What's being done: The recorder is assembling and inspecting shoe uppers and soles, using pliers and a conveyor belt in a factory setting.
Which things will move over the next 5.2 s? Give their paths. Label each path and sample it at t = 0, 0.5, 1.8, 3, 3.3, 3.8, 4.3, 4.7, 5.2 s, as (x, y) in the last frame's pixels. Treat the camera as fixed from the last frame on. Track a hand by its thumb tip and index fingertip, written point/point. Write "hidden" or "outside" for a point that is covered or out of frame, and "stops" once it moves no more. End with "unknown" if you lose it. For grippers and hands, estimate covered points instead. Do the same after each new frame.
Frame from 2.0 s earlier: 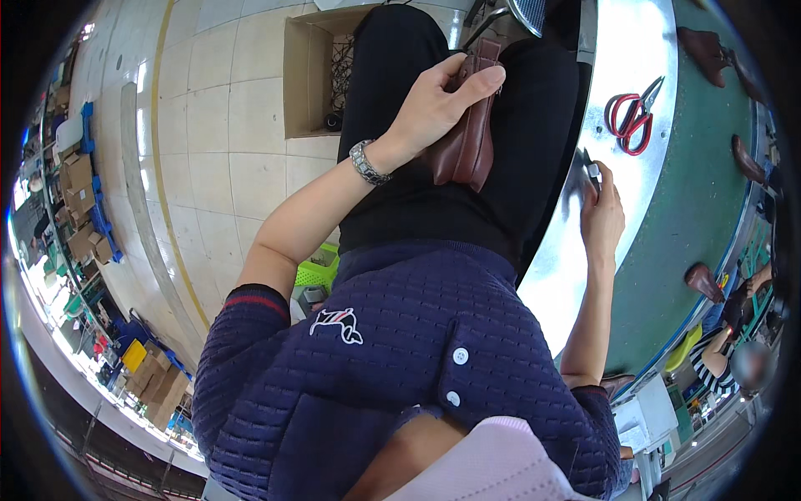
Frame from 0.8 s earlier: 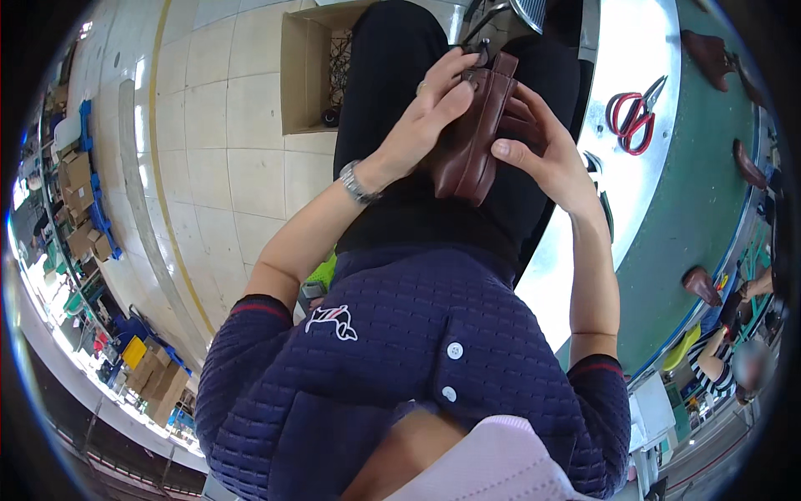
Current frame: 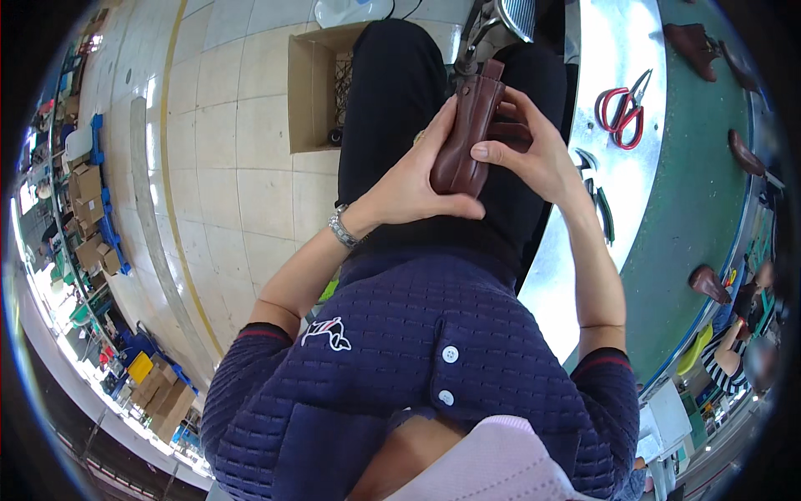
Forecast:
brown leather ankle boot: (468, 135) (502, 73) (703, 157) stops
brown leather ankle boot: (692, 48) (692, 48) (700, 76) (473, 131) (478, 137) (452, 93) (458, 126) (486, 115) (483, 99)
green-handled lasting pliers: (597, 198) (597, 198) (597, 198) (597, 198) (597, 198) (597, 198) (591, 214) (551, 97) (548, 94)
thin black tie band: hidden hidden hidden hidden hidden (429, 142) (458, 95) (503, 103) (507, 106)
left hand: (476, 209)/(452, 99) (504, 146)/(492, 74) (426, 91)/(431, 72) (456, 197)/(453, 91) (442, 213)/(463, 90) (432, 156)/(429, 78) (458, 94)/(459, 92) (499, 76)/(488, 39) (500, 64)/(511, 47)
right hand: (473, 154)/(495, 93) (477, 179)/(531, 102) (729, 83)/(726, 85) (506, 71)/(492, 73) (514, 78)/(500, 81) (586, 142)/(603, 128) (590, 212)/(584, 200) (561, 147)/(554, 104) (550, 148)/(557, 95)

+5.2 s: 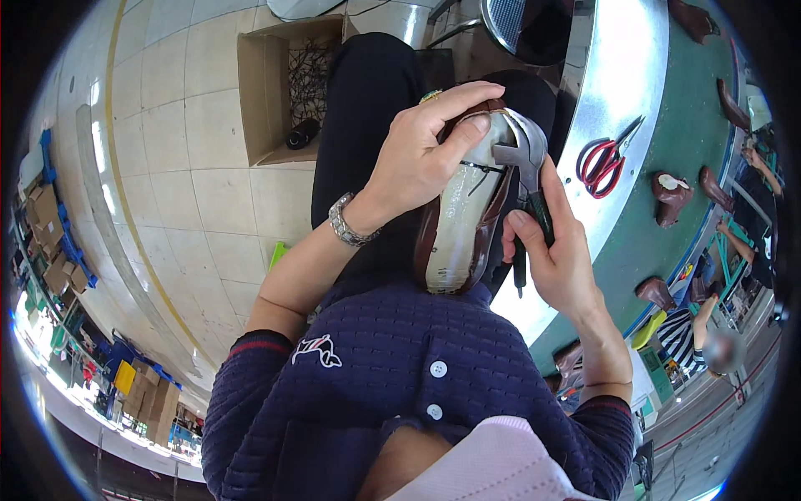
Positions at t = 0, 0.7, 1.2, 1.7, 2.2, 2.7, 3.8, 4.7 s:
brown leather ankle boot: (463, 200) (463, 198) (465, 190) (443, 184) (424, 177) (442, 163) (465, 163) (457, 181)
green-handled lasting pliers: (531, 188) (561, 160) (523, 121) (567, 133) (574, 232) hidden (568, 303) (568, 303)
red-handled scissors: (607, 160) (607, 160) (607, 160) (607, 160) (607, 160) (605, 139) (492, 286) (593, 132)
thin black tie band: (482, 169) (479, 170) (483, 158) (466, 148) (433, 128) hidden (483, 102) (398, 124)
left hand: (482, 122)/(496, 93) (483, 121)/(485, 96) (477, 123)/(482, 89) (477, 130)/(468, 70) (468, 92)/(476, 63) (478, 112)/(452, 51) (458, 105)/(441, 58) (415, 120)/(412, 118)
right hand: (519, 215)/(535, 151) (572, 215)/(580, 142) (545, 175)/(534, 113) (554, 165)/(570, 102) (555, 239)/(582, 227) (584, 135)/(606, 138) (530, 236)/(465, 253) (585, 152)/(602, 146)

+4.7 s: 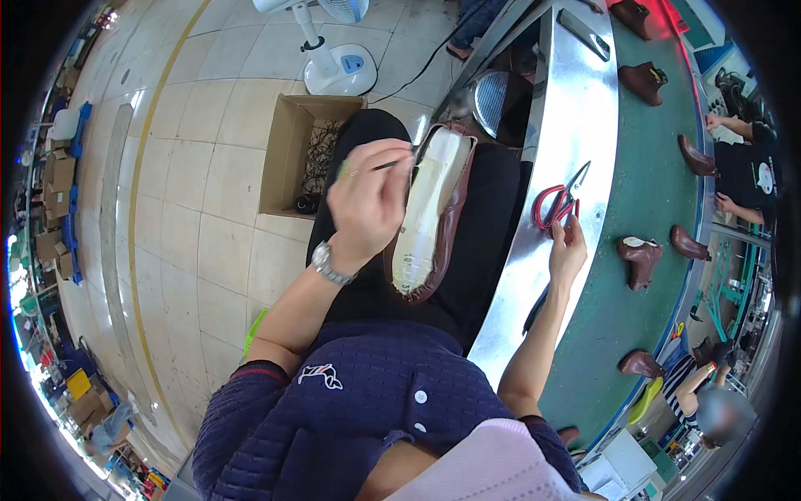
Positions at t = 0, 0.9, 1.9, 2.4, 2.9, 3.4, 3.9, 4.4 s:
brown leather ankle boot: (432, 213) (432, 213) (439, 215) (434, 217) (432, 211) (419, 204) stops
green-handled lasting pliers: (536, 311) (520, 222) (438, 218) (435, 210) (425, 142) (406, 146) (422, 161) (425, 169)
red-handled scissors: (561, 202) (545, 186) stops
left hand: (405, 161)/(403, 157) (332, 149)/(311, 125) (436, 217)/(436, 171) (445, 181)/(452, 158) (441, 180)/(445, 159) (428, 175)/(432, 154) (432, 194)/(436, 164) (406, 189)/(418, 171)
right hand: (557, 226)/(574, 219) (534, 265)/(537, 211) (498, 245)/(455, 200) (514, 227)/(460, 186) (480, 168)/(445, 119) (477, 175)/(424, 136) (466, 189)/(419, 142) (464, 198)/(418, 150)

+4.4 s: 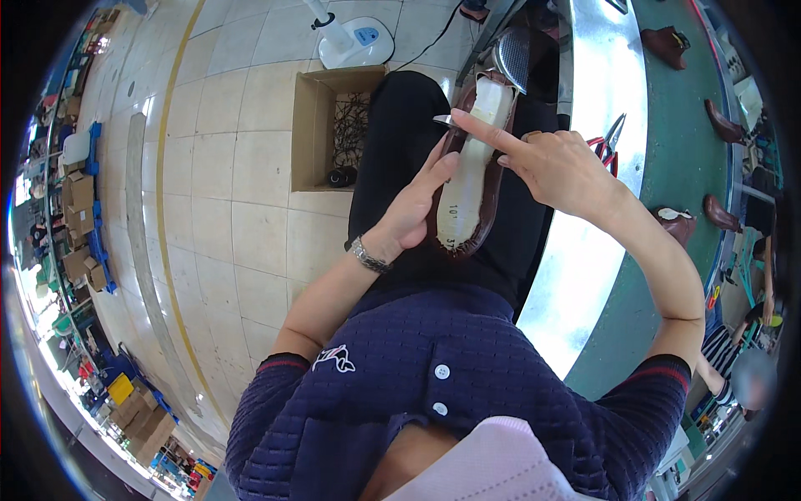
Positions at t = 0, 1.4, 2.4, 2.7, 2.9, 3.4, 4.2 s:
brown leather ankle boot: (472, 167) (480, 178) (530, 106) (534, 106) (533, 108) (533, 98) (534, 120)
green-handled lasting pliers: (482, 134) (480, 99) (574, 144) (592, 155) (590, 152) (594, 131) (593, 150)
left hand: (453, 156)/(460, 137) (483, 230)/(487, 213) (551, 109)/(540, 89) (559, 84)/(540, 82) (560, 87)/(540, 86) (555, 111)/(542, 68) (536, 145)/(554, 99)
right hand: (512, 162)/(462, 115) (508, 134)/(461, 85) unknown

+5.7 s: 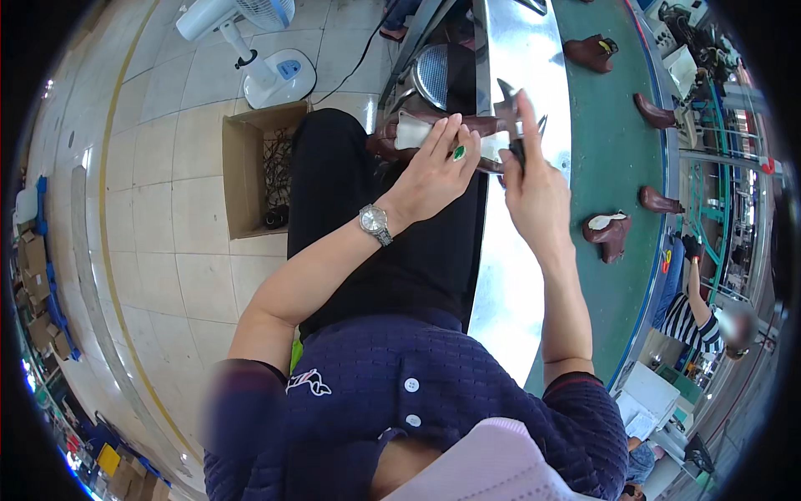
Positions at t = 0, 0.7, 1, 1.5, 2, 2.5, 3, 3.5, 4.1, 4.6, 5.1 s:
brown leather ankle boot: (451, 139) (453, 138) (453, 135) (449, 131) (418, 193) (407, 174) (401, 203) (518, 168) (612, 209) stops
brown leather ankle boot: (589, 53) (589, 53) (589, 53) (589, 53) (589, 53) (589, 53) (589, 53) (589, 53) (589, 53) (591, 69) (628, 124)
green-handled lasting pliers: (514, 129) (481, 118) (476, 117) (450, 119) (504, 182) (541, 234) stops
left hand: (461, 170)/(472, 136) (429, 157)/(440, 114) (431, 160)/(435, 118) (392, 181)/(352, 114) (406, 193)/(387, 170) (411, 250)/(378, 148) (398, 267)/(373, 169) (411, 194)/(394, 112) (340, 170)/(326, 133) (340, 161)/(328, 124) (352, 140)/(333, 111)
right hand: (506, 164)/(513, 103) (478, 161)/(477, 99) (470, 155)/(476, 91) (455, 149)/(446, 85) (487, 200)/(498, 138) (522, 243)/(552, 224) (490, 235)/(509, 208) (514, 210)/(536, 186) (567, 139)/(580, 133) (566, 68)/(583, 69) (645, 105)/(639, 118)

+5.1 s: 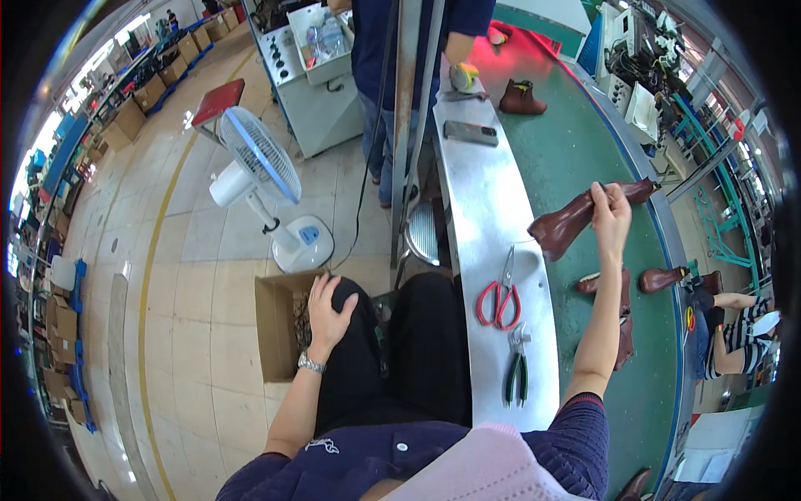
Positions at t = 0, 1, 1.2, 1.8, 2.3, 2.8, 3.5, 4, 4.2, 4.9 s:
brown leather ankle boot: (566, 223) (395, 391) (390, 397) (386, 387) (385, 397) (385, 401) (383, 388) (389, 380) stops
green-handled lasting pliers: (517, 366) (517, 366) (517, 366) (522, 378) (431, 429) (420, 419) (452, 376) (484, 386) stops
left hand: (358, 301)/(341, 277) (385, 428)/(384, 348) (398, 401)/(391, 335) (405, 356)/(399, 336) (402, 366)/(399, 350) (408, 372)/(399, 370) (407, 347)/(398, 357) (407, 361)/(398, 337) (411, 409)/(379, 329) (418, 428)/(375, 360)
right hand: (597, 186)/(597, 201) (409, 347)/(406, 335) (402, 361)/(398, 343) (520, 366)/(531, 351) (430, 419)/(429, 405) (429, 422)/(438, 406) (471, 380)/(478, 355) (480, 351)/(483, 330) (395, 343)/(392, 327) (380, 357)/(383, 344)

